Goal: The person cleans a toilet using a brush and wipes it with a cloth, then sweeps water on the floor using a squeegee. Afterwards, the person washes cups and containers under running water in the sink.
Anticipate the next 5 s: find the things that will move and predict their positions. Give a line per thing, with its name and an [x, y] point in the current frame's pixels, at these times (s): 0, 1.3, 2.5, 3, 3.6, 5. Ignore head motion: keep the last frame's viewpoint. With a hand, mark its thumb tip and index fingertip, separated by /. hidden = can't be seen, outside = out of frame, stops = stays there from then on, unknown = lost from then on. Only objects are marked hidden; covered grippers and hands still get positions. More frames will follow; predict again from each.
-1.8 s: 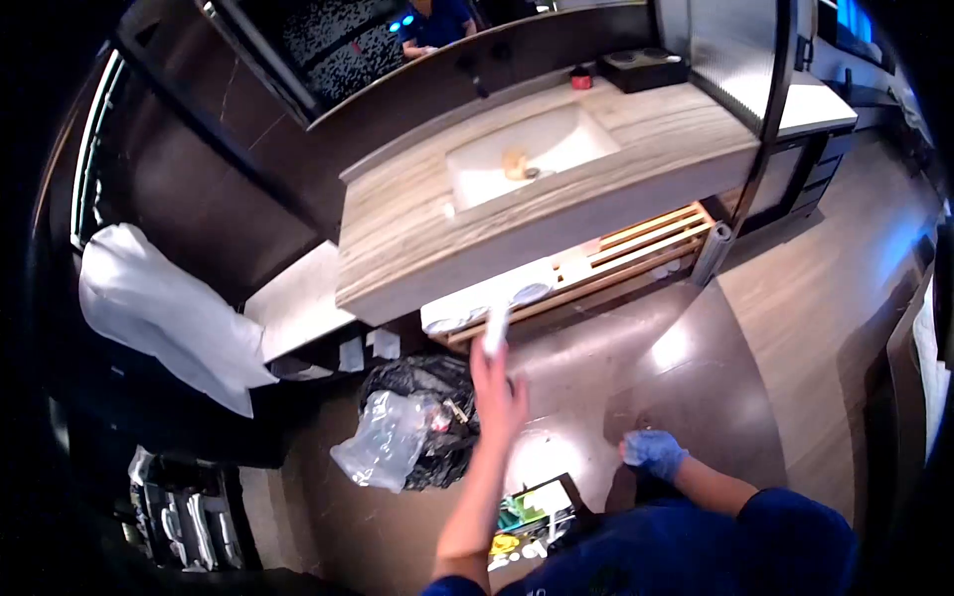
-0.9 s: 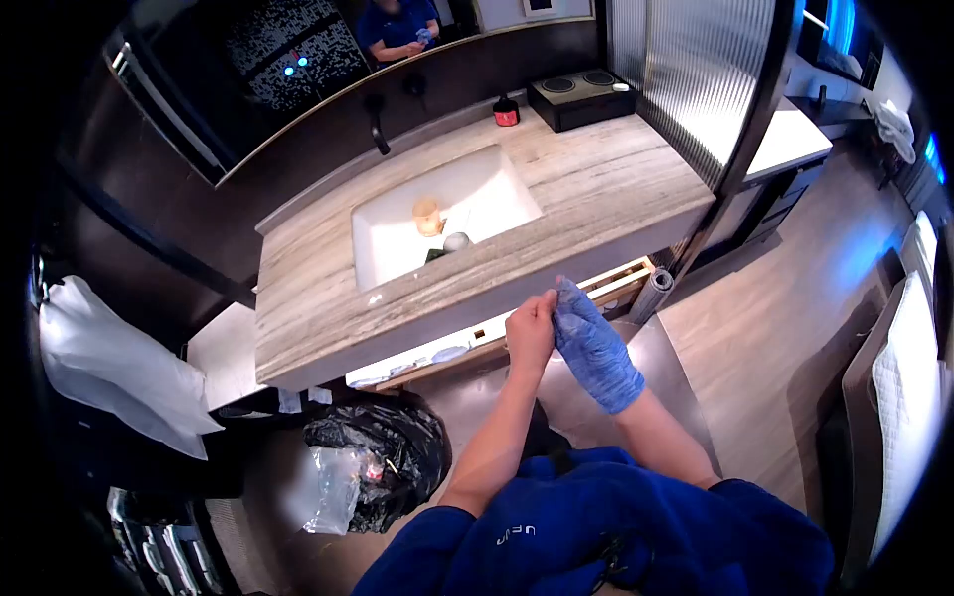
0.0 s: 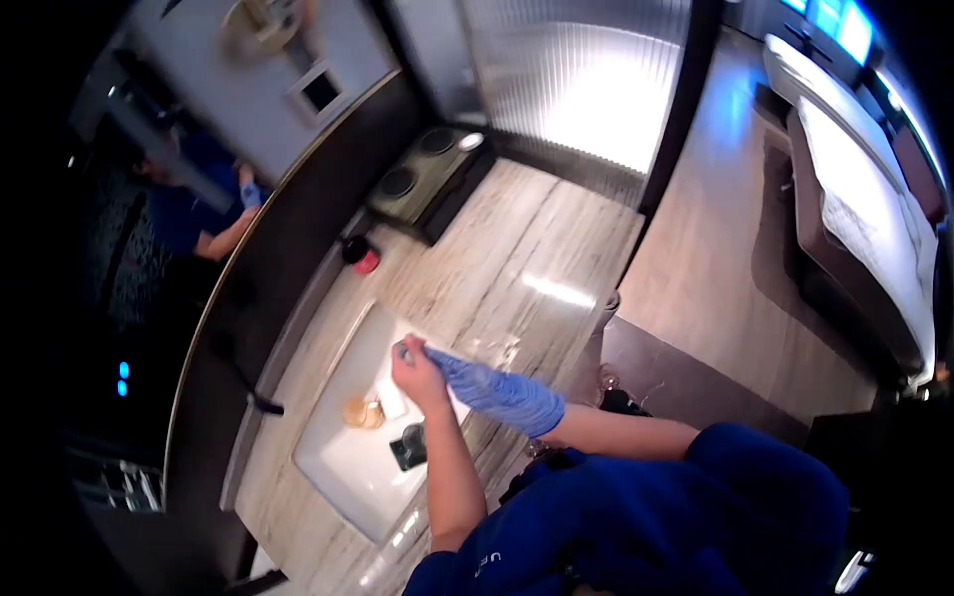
amber glass cup: [362, 411] [362, 411] [362, 411] [362, 411] [362, 411] [361, 434]
left hand: [410, 338]/[417, 344] [375, 448]/[369, 442] [297, 406]/[302, 408] [390, 419]/[383, 411] [396, 408]/[380, 406] [371, 433]/[342, 436]
right hand: [484, 376]/[460, 366] [681, 222]/[679, 216] [265, 327]/[273, 328] [357, 391]/[349, 395] [417, 408]/[407, 409] [377, 405]/[382, 391]

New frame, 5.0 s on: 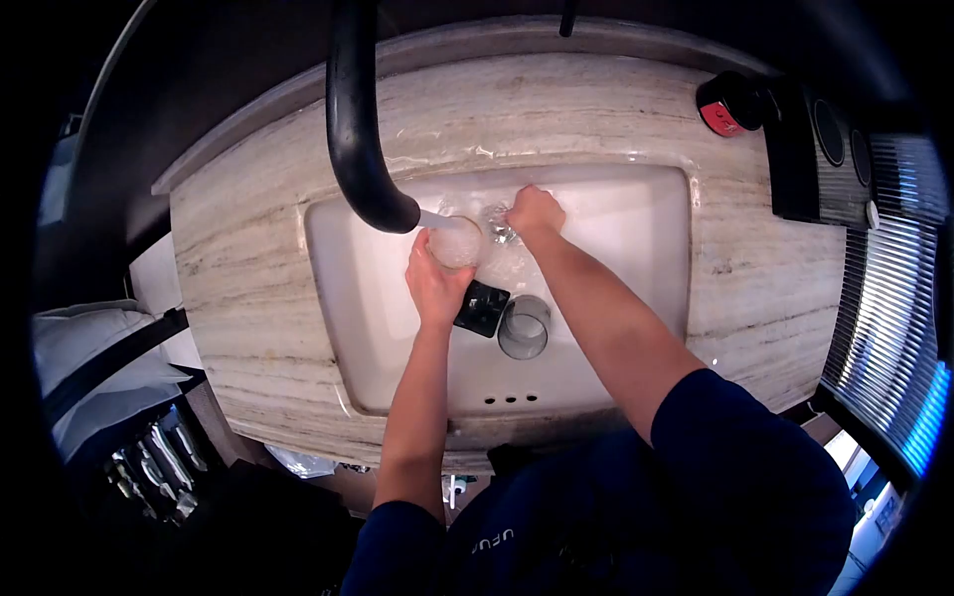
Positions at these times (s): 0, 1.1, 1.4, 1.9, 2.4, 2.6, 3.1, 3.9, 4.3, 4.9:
amber glass cup: [453, 243] [499, 250] [578, 236] [567, 247] [490, 248] [485, 240] [484, 231] [503, 207] [489, 214] [467, 226]
white sponge: [522, 240] [522, 240] [522, 240] [495, 234] [462, 253] [466, 245] [464, 241] hidden hidden hidden
black faucet lever: [568, 18] [568, 18] [568, 18] [568, 18] [568, 18] [568, 18] [568, 18] [568, 18] outside outside
left hand: [474, 263]/[429, 231] [475, 253]/[475, 231] [538, 283]/[525, 245] [503, 249]/[484, 231] [460, 302]/[487, 272] [455, 277]/[492, 241] [442, 283]/[472, 246] [500, 244]/[496, 235] [578, 30]/[566, 34] [571, 26]/[560, 39]
right hand: [503, 219]/[523, 206] [518, 231]/[520, 218] [567, 243]/[584, 200] [586, 227]/[586, 204] [507, 211]/[490, 216] [489, 205]/[473, 210] [495, 201]/[481, 209] [494, 206]/[496, 188] [507, 222]/[512, 199] [498, 212]/[495, 192]

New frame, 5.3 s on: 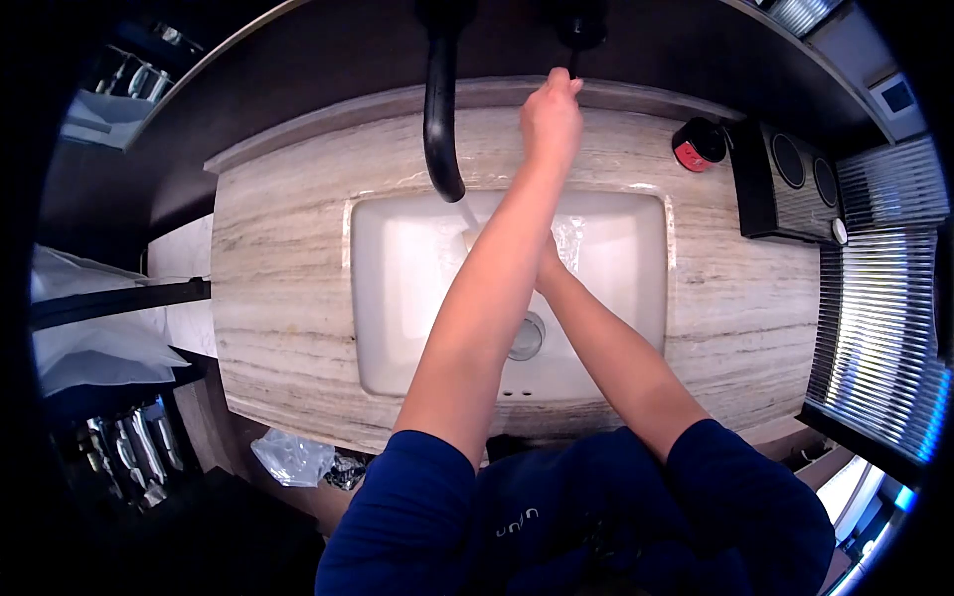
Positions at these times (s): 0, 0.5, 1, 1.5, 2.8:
amber glass cup: [473, 241] [478, 241] [482, 241] [473, 245] [752, 301]
gray glass cup: [526, 337] [526, 337] [526, 337] [526, 337] [483, 247]
left hand: [574, 87]/[567, 94] [572, 86]/[566, 92] [579, 106]/[569, 94] [452, 280]/[449, 276] [476, 239]/[477, 220]
right hand: [512, 219]/[508, 209] [524, 223]/[520, 212] [520, 223]/[505, 224] [494, 220]/[485, 213] [748, 297]/[777, 264]

